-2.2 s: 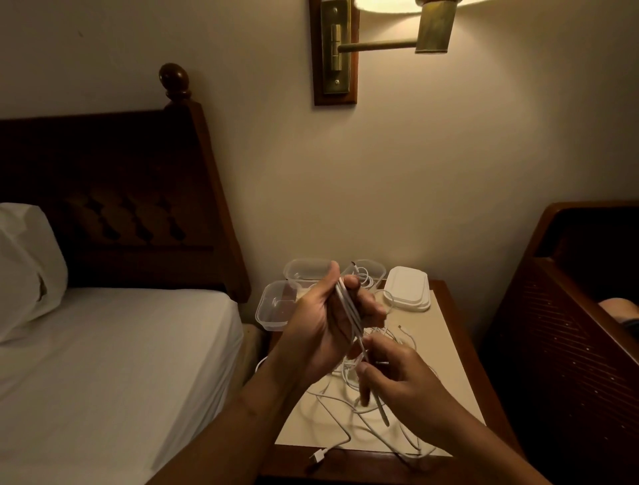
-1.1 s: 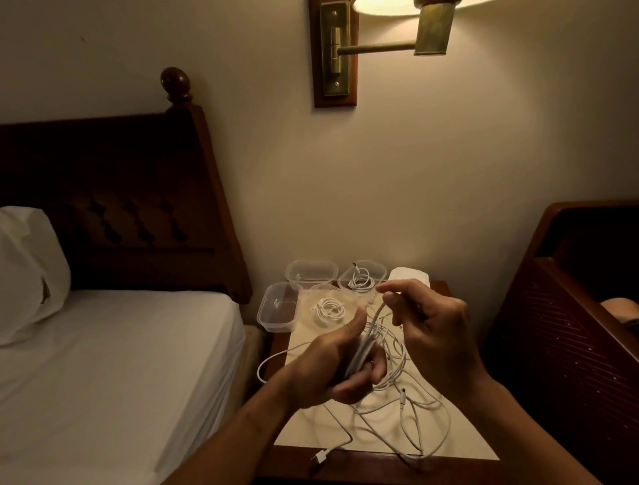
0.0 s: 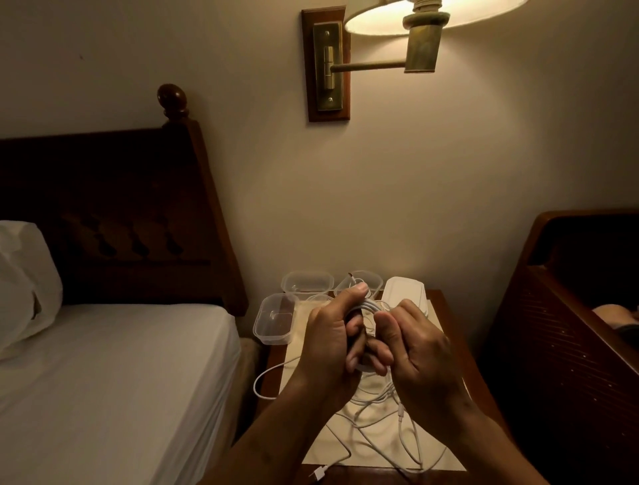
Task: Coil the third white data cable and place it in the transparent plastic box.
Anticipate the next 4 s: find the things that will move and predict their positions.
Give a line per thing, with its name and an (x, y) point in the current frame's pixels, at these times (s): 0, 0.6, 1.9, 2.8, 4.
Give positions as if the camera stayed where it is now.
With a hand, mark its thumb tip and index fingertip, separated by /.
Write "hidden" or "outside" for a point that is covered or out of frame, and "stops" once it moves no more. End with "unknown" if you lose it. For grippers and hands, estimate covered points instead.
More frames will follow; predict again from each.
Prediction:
white data cable: (367, 315) (379, 340) (382, 333) (369, 319) (348, 337)
left hand: (367, 291)/(354, 340) (366, 294)/(350, 324) (368, 291)/(350, 320) (353, 291)/(362, 318) (339, 303)/(312, 324)
right hand: (383, 313)/(377, 337) (389, 328)/(374, 348) (406, 303)/(395, 295) (357, 333)/(355, 323) (387, 313)/(386, 308)

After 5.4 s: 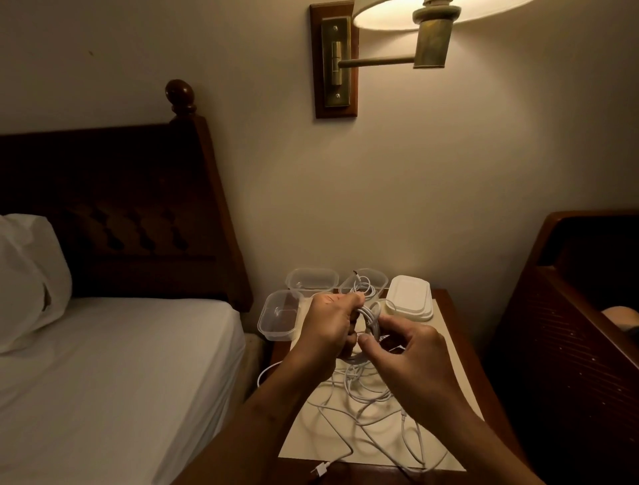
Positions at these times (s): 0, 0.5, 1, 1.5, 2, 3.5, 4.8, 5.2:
left hand: (359, 296)/(360, 319) (346, 291)/(344, 306) (350, 292)/(344, 304) (350, 291)/(342, 307) (350, 287)/(335, 303) (358, 291)/(357, 318) (370, 292)/(378, 314) (371, 286)/(373, 317)
right hand: (360, 334)/(358, 328) (360, 359)/(364, 366) (379, 348)/(367, 341) (385, 318)/(378, 318) (411, 346)/(397, 328) (362, 334)/(365, 342) (388, 321)/(376, 289) (381, 312)/(371, 297)

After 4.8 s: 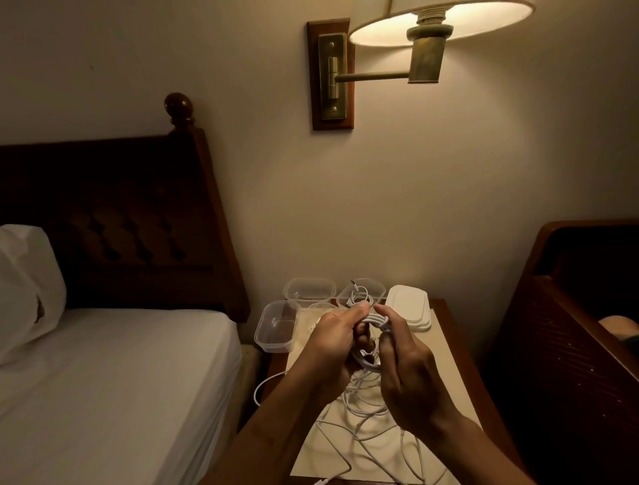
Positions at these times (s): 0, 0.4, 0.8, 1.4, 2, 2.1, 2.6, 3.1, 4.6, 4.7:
white data cable: (373, 325) (373, 327) (373, 334) (366, 332) (360, 325) (359, 326) (355, 322) (361, 326) (360, 322) (355, 322)
left hand: (367, 304)/(375, 327) (368, 298)/(371, 330) (350, 350)/(361, 351) (341, 325)/(347, 320) (341, 312)/(336, 303) (348, 313)/(344, 307) (359, 320)/(344, 324) (358, 326)/(355, 307) (367, 326)/(369, 328) (363, 327)/(367, 334)
right hand: (386, 334)/(374, 301) (378, 324)/(368, 309) (393, 316)/(386, 314) (384, 316)/(380, 316) (377, 310)/(369, 310) (374, 309)/(368, 311) (374, 317)/(362, 319) (382, 307)/(369, 310) (379, 316)/(372, 312) (373, 316)/(367, 312)

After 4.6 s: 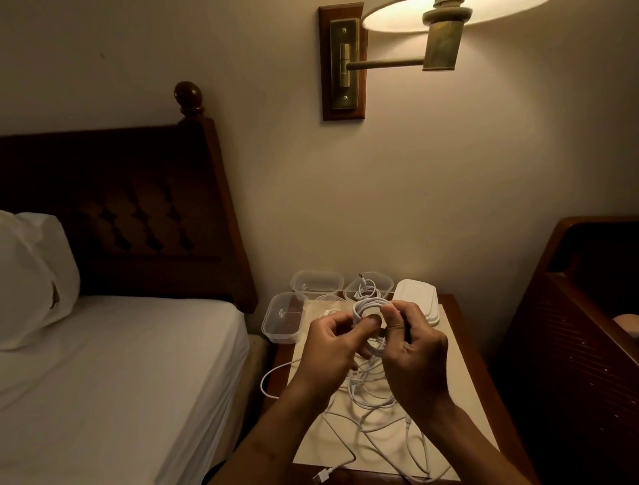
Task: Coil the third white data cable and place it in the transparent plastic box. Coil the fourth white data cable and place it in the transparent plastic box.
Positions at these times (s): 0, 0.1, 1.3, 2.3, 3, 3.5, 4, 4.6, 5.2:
white data cable: (367, 315) (363, 315) (373, 344) (380, 348) (349, 324) (346, 289) (317, 269) (310, 286) (310, 286)
left hand: (375, 318)/(376, 321) (371, 320)/(374, 327) (358, 353)/(369, 355) (345, 348)/(350, 354) (327, 306)/(352, 324) (318, 352)/(323, 354) (329, 376)/(318, 344) stops
right hand: (388, 309)/(381, 305) (381, 309)/(375, 305) (390, 349)/(373, 311) (406, 347)/(389, 350) (368, 326)/(356, 336) (363, 300)/(356, 302) (328, 268)/(328, 276) (324, 287)/(325, 287) (323, 290)/(325, 291)

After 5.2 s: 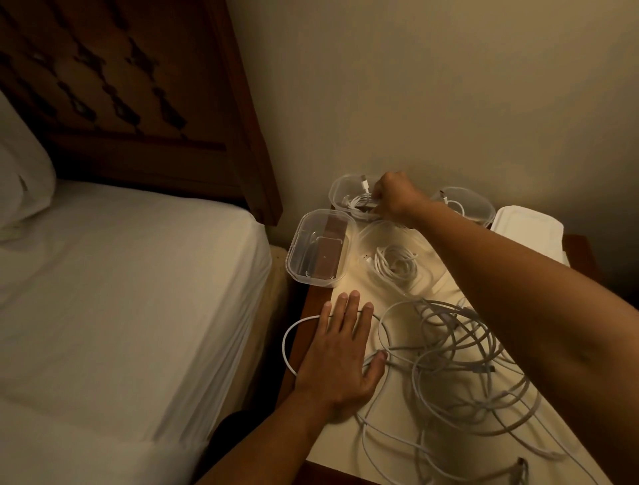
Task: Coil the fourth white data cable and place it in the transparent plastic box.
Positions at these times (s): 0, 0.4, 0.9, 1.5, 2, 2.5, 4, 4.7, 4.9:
white data cable: (361, 203) (357, 203) (376, 208) stops
long thick white data cable: (464, 362) (464, 362) (464, 362) (461, 346) (512, 384) (513, 391) (543, 379) (526, 271) (513, 206)
left hand: (384, 350)/(371, 300) (382, 350)/(369, 302) (382, 350)/(369, 300) (458, 317)/(458, 281) (588, 285)/(600, 305) (585, 283)/(597, 293) outside outside/(630, 324) outside
right hand: (379, 209)/(383, 212) (375, 211)/(374, 206) (408, 223)/(405, 232) (491, 324)/(486, 323) (559, 325)/(552, 312) (628, 327)/(611, 281) (532, 347)/(530, 356) (531, 347)/(526, 351) (505, 372)/(507, 368)

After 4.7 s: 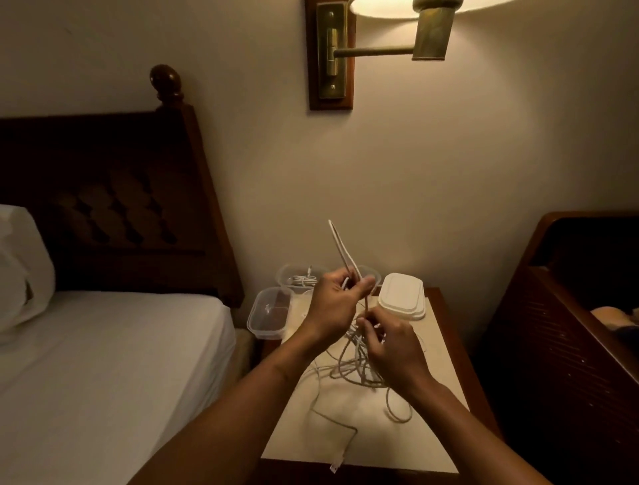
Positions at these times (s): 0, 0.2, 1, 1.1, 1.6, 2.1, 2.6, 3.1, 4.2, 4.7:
long thick white data cable: (356, 290) (339, 261) (358, 285) (352, 278) (365, 319) (333, 275) (350, 302) (318, 257) (316, 256) (348, 308)
thin white USB cable: (319, 385) (319, 385) (319, 385) (319, 385) (332, 377) (334, 370) (339, 368) (332, 374) (333, 379) (333, 381)
left hand: (371, 279)/(368, 293) (342, 243)/(349, 259) (359, 288)/(359, 304) (347, 274)/(354, 288) (358, 317)/(351, 322) (333, 271)/(324, 284) (365, 318)/(346, 319) (330, 258)/(336, 267) (325, 251)/(331, 268) (370, 309)/(343, 330)
right hand: (360, 322)/(357, 323) (357, 341)/(357, 338) (364, 343)/(362, 343) (367, 345)/(363, 344) (368, 322)/(364, 322) (358, 352)/(360, 350) (360, 328)/(356, 325) (361, 361)/(362, 363) (361, 353)/(362, 352) (373, 332)/(365, 319)

